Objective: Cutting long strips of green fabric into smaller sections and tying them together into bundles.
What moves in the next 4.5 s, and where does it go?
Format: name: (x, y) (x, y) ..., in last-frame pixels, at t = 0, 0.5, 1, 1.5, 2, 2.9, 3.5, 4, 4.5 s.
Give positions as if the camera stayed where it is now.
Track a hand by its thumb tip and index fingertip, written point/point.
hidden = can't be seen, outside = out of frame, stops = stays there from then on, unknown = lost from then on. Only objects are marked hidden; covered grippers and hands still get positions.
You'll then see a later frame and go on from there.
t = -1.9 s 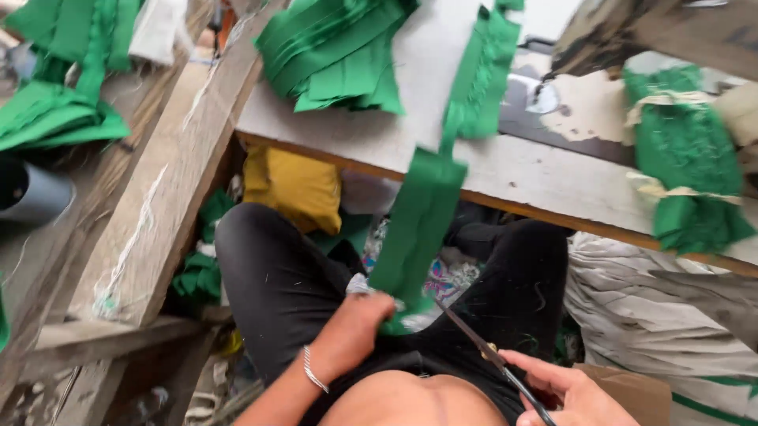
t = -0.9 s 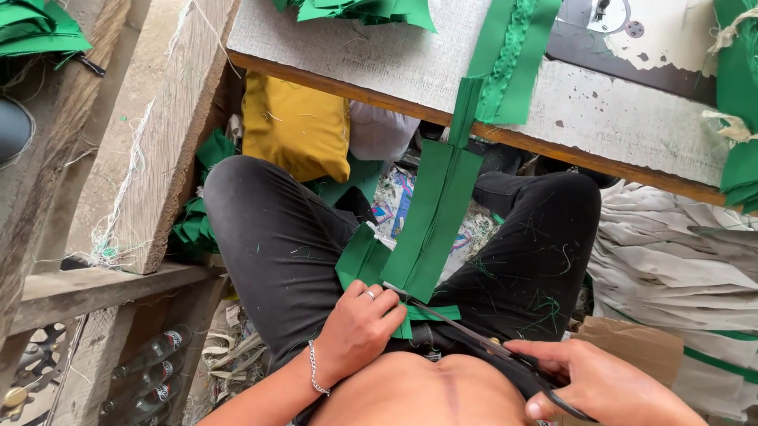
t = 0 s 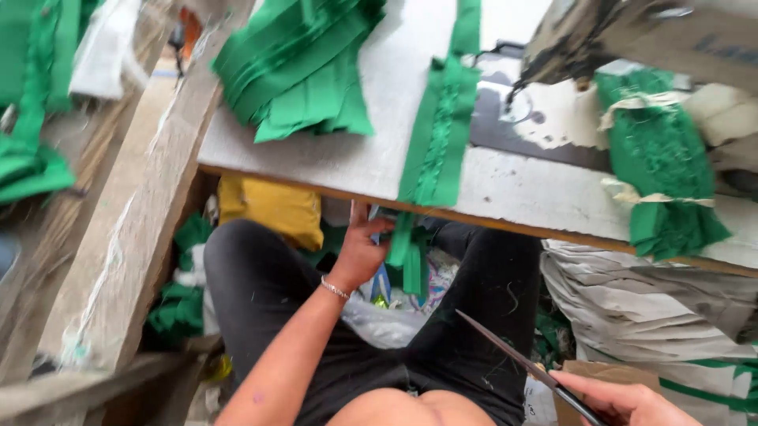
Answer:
black-handled scissors: (539, 372) (525, 327) (434, 349) (475, 346) (534, 336) (464, 348) (555, 330) (465, 333) (455, 336)
long green sewn fabric strip: (432, 154) (420, 164) (412, 216) (434, 132) (429, 194) (440, 143) (455, 93) (424, 178) (429, 159)
loose bunch of green fabric pieces: (369, 310) (388, 287) (353, 333) (392, 239) (383, 307) (351, 318) (461, 197) (373, 321) (366, 317)
left hand: (405, 237)/(401, 234) (386, 279)/(368, 246) (349, 339)/(354, 338) (416, 188)/(405, 173) (377, 326)/(378, 311) (346, 346)/(345, 313) (410, 208)/(430, 204) (364, 327)/(371, 328) (331, 330)/(358, 322)
right hand: outside/(549, 374) (559, 393)/(528, 331) (465, 404)/(441, 349) (495, 395)/(482, 348) (572, 393)/(541, 338) (495, 399)/(475, 347) (582, 392)/(567, 334) (493, 390)/(476, 331) (492, 396)/(460, 345)

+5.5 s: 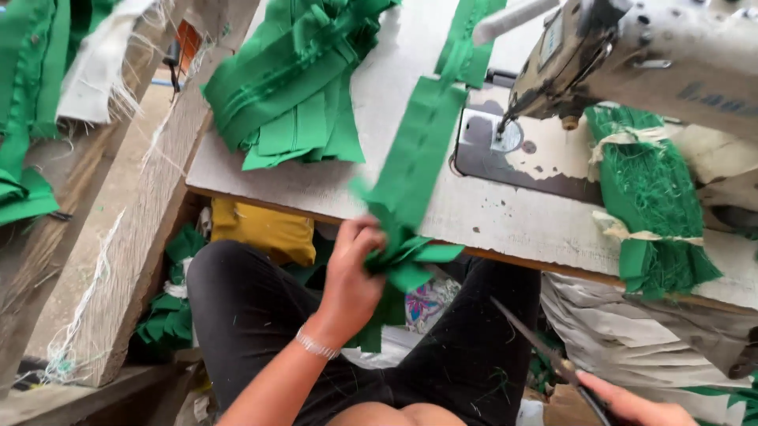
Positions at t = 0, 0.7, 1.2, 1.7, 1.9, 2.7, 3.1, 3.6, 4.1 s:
black-handled scissors: hidden (439, 387) (447, 381) (512, 376) (541, 380) (453, 396) (427, 375) (483, 375) (553, 355)
long green sewn fabric strip: (420, 142) (406, 222) (413, 193) (442, 109) (427, 140) (393, 229) (394, 221) (412, 95) (415, 186)
loose bunch of green fabric pieces: (397, 263) (352, 361) (344, 361) (420, 202) (404, 245) (342, 361) (344, 365) (405, 234) (375, 302)
left hand: (375, 275)/(391, 248) (336, 355)/(347, 365) (337, 372)/(335, 357) (402, 203)/(415, 179) (377, 256)/(393, 239) (329, 360)/(339, 357) (333, 363)/(340, 364) (413, 212)/(415, 191) (364, 324)/(385, 314)

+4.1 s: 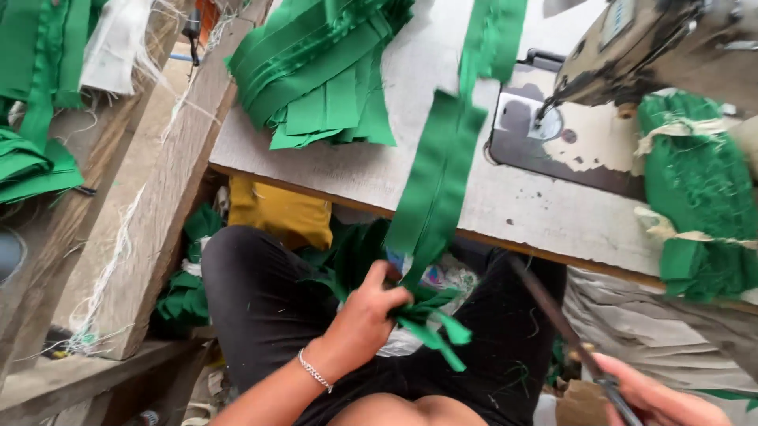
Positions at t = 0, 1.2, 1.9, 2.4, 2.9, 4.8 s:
black-handled scissors: (578, 350) (514, 365) (532, 359) (540, 364) (441, 332) (559, 341)
long green sewn fabric strip: (441, 172) hidden outside (423, 123) (423, 149) (485, 111)
loose bunch of green fabric pieces: (397, 290) (332, 263) (379, 278) (397, 284) (363, 317) (416, 229)
left hand: (385, 312)/(407, 303) (345, 336)/(375, 295) (445, 215)/(428, 184) (376, 284)/(404, 237) (330, 302)/(331, 283) (417, 222)/(406, 195)
right hand: (605, 407)/(574, 360) outside/(520, 363) (571, 397)/(545, 364) outside/(546, 364) (475, 392)/(447, 332) (592, 392)/(567, 333)

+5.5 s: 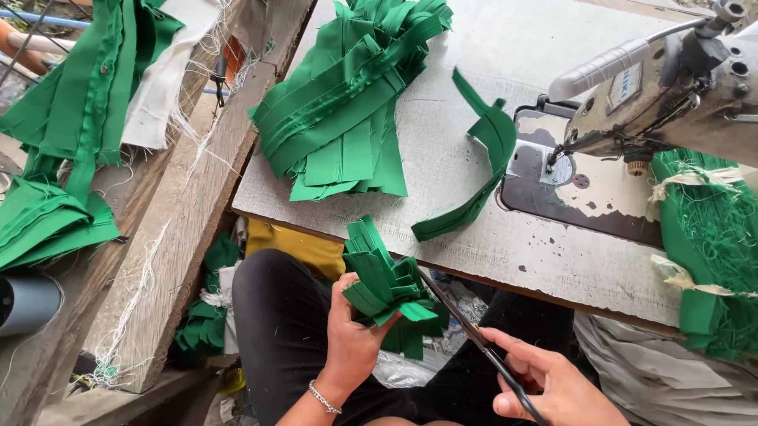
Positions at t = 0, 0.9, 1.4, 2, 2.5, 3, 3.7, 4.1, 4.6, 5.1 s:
black-handled scissors: (476, 336) (478, 307) (545, 285) (630, 259) (624, 224) (631, 236) stops
long green sewn fabric strip: (488, 166) (488, 166) (488, 166) (488, 166) (491, 147) (492, 229) (465, 218) (468, 216) (454, 213) (468, 217)
loose bunch of green fabric pieces: (388, 290) (377, 295) (281, 93) (362, 70) (344, 90) stops
left hand: (401, 312)/(365, 279) (391, 319)/(356, 291) outside (387, 82)/outside (510, 204)/(475, 171) (442, 236)/(442, 231) (497, 305)/(522, 257) (496, 306)/(531, 268) (494, 309)/(528, 268) (494, 308)/(522, 275)
right hand: (494, 402)/(482, 332) (490, 369)/(478, 306) unknown

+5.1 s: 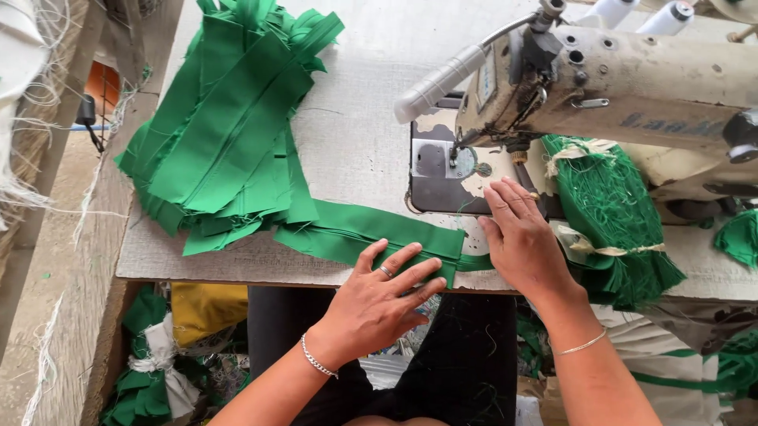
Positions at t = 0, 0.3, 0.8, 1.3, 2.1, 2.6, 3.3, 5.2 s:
long green sewn fabric strip: (379, 237) (375, 235) (377, 236) (380, 239) (348, 224) stops
green fabric bundle with cream ties: (606, 219) (606, 219) (606, 219) (616, 207) (615, 316) (415, 283) (381, 235) (362, 250)
left hand: (425, 319)/(442, 283) (425, 320)/(441, 282) (432, 319)/(441, 287) (431, 318)/(447, 275) (469, 319)/(468, 255) (404, 279)/(367, 215) (396, 197)/(343, 158) (321, 233)/(338, 225)
right hand: (482, 219)/(486, 189) (472, 222)/(470, 213) (467, 210)/(453, 172) (528, 214)/(585, 163) (604, 329)/(629, 260) (497, 282)/(439, 233) (408, 256)/(413, 256) unknown

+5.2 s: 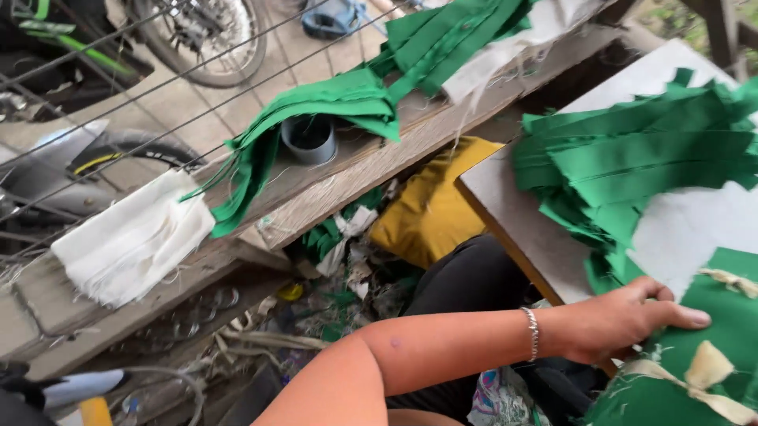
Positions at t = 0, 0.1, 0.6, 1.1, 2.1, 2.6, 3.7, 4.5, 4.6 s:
green fabric bundle with cream ties: (705, 355) (698, 357) hidden hidden (685, 337) (683, 352) (691, 356) (682, 351) (682, 351)
left hand: (707, 315)/(675, 312) (702, 314)/(675, 314) (674, 359)/(677, 349) (663, 362)/(670, 331) (697, 321)/(658, 287) (705, 325)/(700, 290) (713, 340)/(732, 356) (708, 335)/(732, 339) (720, 357)/(748, 346)

